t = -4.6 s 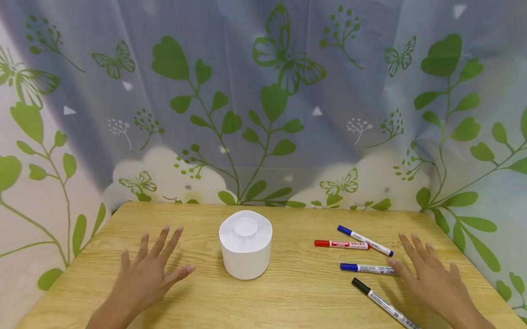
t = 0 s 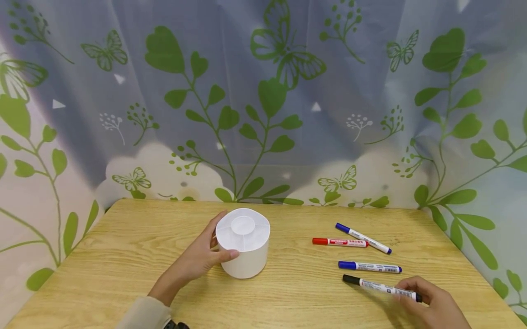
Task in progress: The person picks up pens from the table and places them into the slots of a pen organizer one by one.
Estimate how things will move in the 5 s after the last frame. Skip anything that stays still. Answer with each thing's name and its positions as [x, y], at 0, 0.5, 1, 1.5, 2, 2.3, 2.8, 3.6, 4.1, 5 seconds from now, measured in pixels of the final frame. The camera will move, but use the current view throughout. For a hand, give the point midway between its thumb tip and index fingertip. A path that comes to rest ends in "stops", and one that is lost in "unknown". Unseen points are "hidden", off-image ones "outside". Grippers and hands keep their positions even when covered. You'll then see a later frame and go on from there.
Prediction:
black-capped marker: [382, 288] [380, 280] [376, 270] [361, 255] [332, 237] [319, 222] [300, 211] [273, 218] [265, 222] [262, 230]
right hand: [387, 284] [384, 273] [379, 259] [369, 236] [342, 218] [329, 204] [312, 192] [283, 196] [272, 202] [267, 215]

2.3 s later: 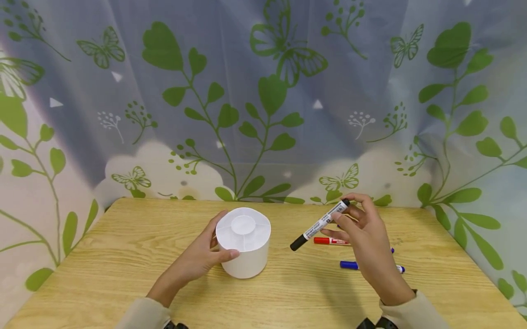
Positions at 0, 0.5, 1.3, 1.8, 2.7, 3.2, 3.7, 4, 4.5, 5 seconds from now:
black-capped marker: [320, 224] [302, 213] [273, 219] [264, 223] [260, 231] [260, 232] [254, 238] stops
right hand: [331, 204] [313, 191] [284, 195] [272, 201] [268, 215] [268, 215] [283, 217] [305, 220] [342, 227] [369, 240]

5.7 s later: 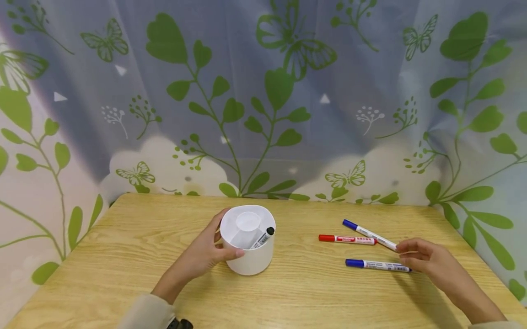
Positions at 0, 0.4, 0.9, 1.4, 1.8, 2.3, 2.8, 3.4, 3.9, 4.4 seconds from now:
blue-capped marker: [378, 266] [378, 266] [378, 266] [377, 266] [376, 266] [376, 265] [377, 261] [376, 254] stops
right hand: [390, 249] [390, 253] [389, 257] [387, 260] [386, 263] [385, 262] [386, 259] [385, 249] [386, 240] [385, 235]

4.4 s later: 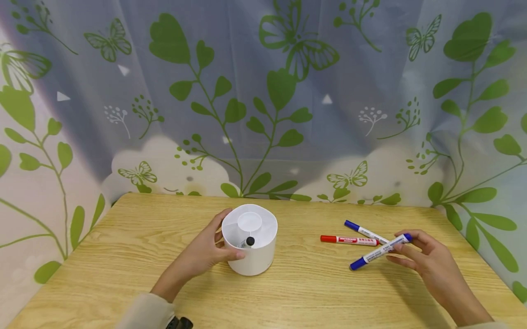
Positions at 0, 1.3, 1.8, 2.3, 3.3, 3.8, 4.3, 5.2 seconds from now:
blue-capped marker: [380, 251] [363, 241] [348, 233] [335, 226] [299, 220] [288, 220] [277, 226] [271, 231]
right hand: [388, 236] [372, 221] [361, 214] [351, 210] [315, 202] [303, 201] [290, 205] [279, 214]

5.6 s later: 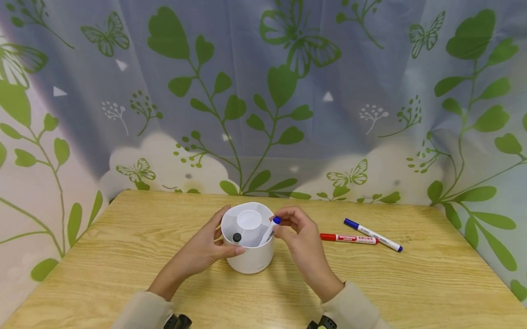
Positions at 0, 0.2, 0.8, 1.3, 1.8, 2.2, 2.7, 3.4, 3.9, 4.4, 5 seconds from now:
right hand: [274, 218] [273, 220] [274, 220] [303, 215] [333, 216] [349, 217] [355, 221] [357, 226] [358, 230] [358, 233] [358, 242]

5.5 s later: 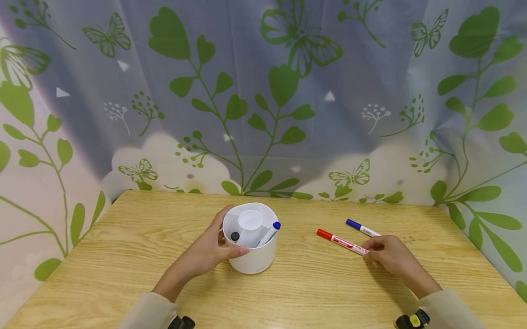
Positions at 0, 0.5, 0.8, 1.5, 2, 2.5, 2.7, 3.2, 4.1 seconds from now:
red-capped marker: [344, 243] [344, 242] [345, 240] [350, 232] [352, 233] [351, 232] [350, 229] [342, 224] [324, 216]
right hand: [358, 248] [359, 245] [361, 242] [358, 225] [360, 218] [358, 212] [356, 209] [350, 202] [338, 195]

